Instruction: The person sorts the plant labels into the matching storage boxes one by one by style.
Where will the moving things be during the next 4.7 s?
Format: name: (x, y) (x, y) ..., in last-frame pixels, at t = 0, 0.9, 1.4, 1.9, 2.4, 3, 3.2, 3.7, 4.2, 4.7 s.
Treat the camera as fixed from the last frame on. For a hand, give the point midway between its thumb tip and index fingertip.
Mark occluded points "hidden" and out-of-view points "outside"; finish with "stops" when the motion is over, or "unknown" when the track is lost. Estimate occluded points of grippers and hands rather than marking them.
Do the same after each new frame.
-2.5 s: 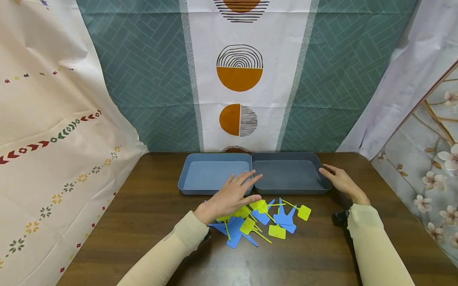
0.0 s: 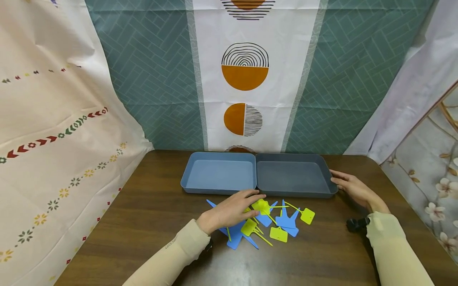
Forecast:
yellow-green plant label: (249, 227) (249, 227) (249, 227) (250, 226) (251, 223) (252, 213) (253, 209) (249, 200) (242, 185) (233, 173)
left hand: (260, 206) (255, 225) (254, 232) (252, 232) (254, 228) (255, 215) (254, 211) (252, 202) (244, 186) (236, 175)

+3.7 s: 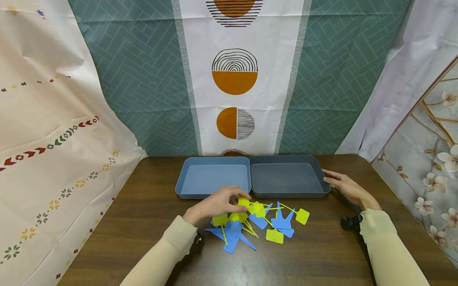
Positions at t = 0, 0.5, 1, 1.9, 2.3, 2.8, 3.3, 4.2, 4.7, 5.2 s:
yellow-green plant label: (243, 203) (236, 188) (227, 177) (219, 171) (216, 169) (215, 169) (216, 170) (213, 181) stops
left hand: (246, 205) (238, 189) (230, 179) (221, 171) (217, 169) (216, 169) (216, 171) (215, 166) (217, 168) (220, 173)

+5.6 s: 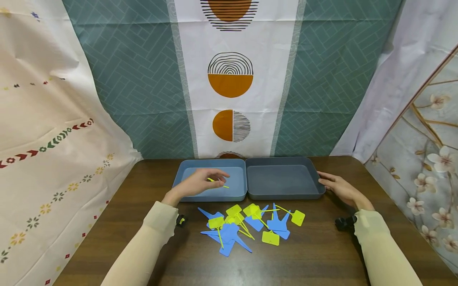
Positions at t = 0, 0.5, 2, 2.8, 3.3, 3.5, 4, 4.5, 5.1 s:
blue plant label: (231, 230) (231, 230) (231, 230) (230, 229) (230, 228) (230, 228) (231, 223) (229, 206) (237, 191)
left hand: (224, 182) (231, 199) (232, 230) (232, 228) (231, 228) (232, 228) (234, 221) (232, 202) (238, 187)

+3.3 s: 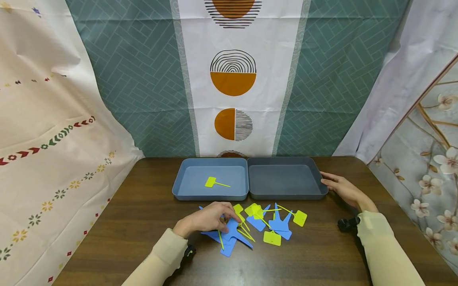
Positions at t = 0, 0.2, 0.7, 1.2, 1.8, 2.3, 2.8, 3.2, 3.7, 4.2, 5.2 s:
blue plant label: (232, 228) (232, 228) (232, 223) (231, 206) (239, 190) (243, 178) (246, 173) (248, 173) (254, 171) (257, 170) (261, 175)
left hand: (233, 228) (233, 228) (235, 220) (234, 202) (240, 186) (245, 174) (248, 169) (249, 168) (256, 167) (259, 165) (264, 169)

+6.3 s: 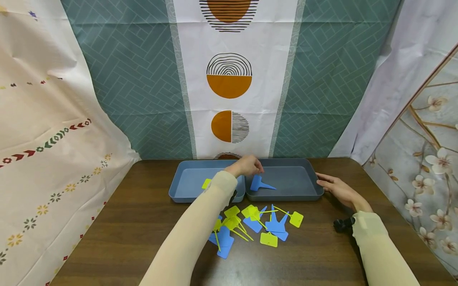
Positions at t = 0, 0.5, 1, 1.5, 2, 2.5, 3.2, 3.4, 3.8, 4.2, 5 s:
left hand: (260, 173) (261, 169) (259, 170) (255, 175) (252, 181) (243, 191) (225, 210) (220, 217) (216, 225) (216, 229) (216, 229)

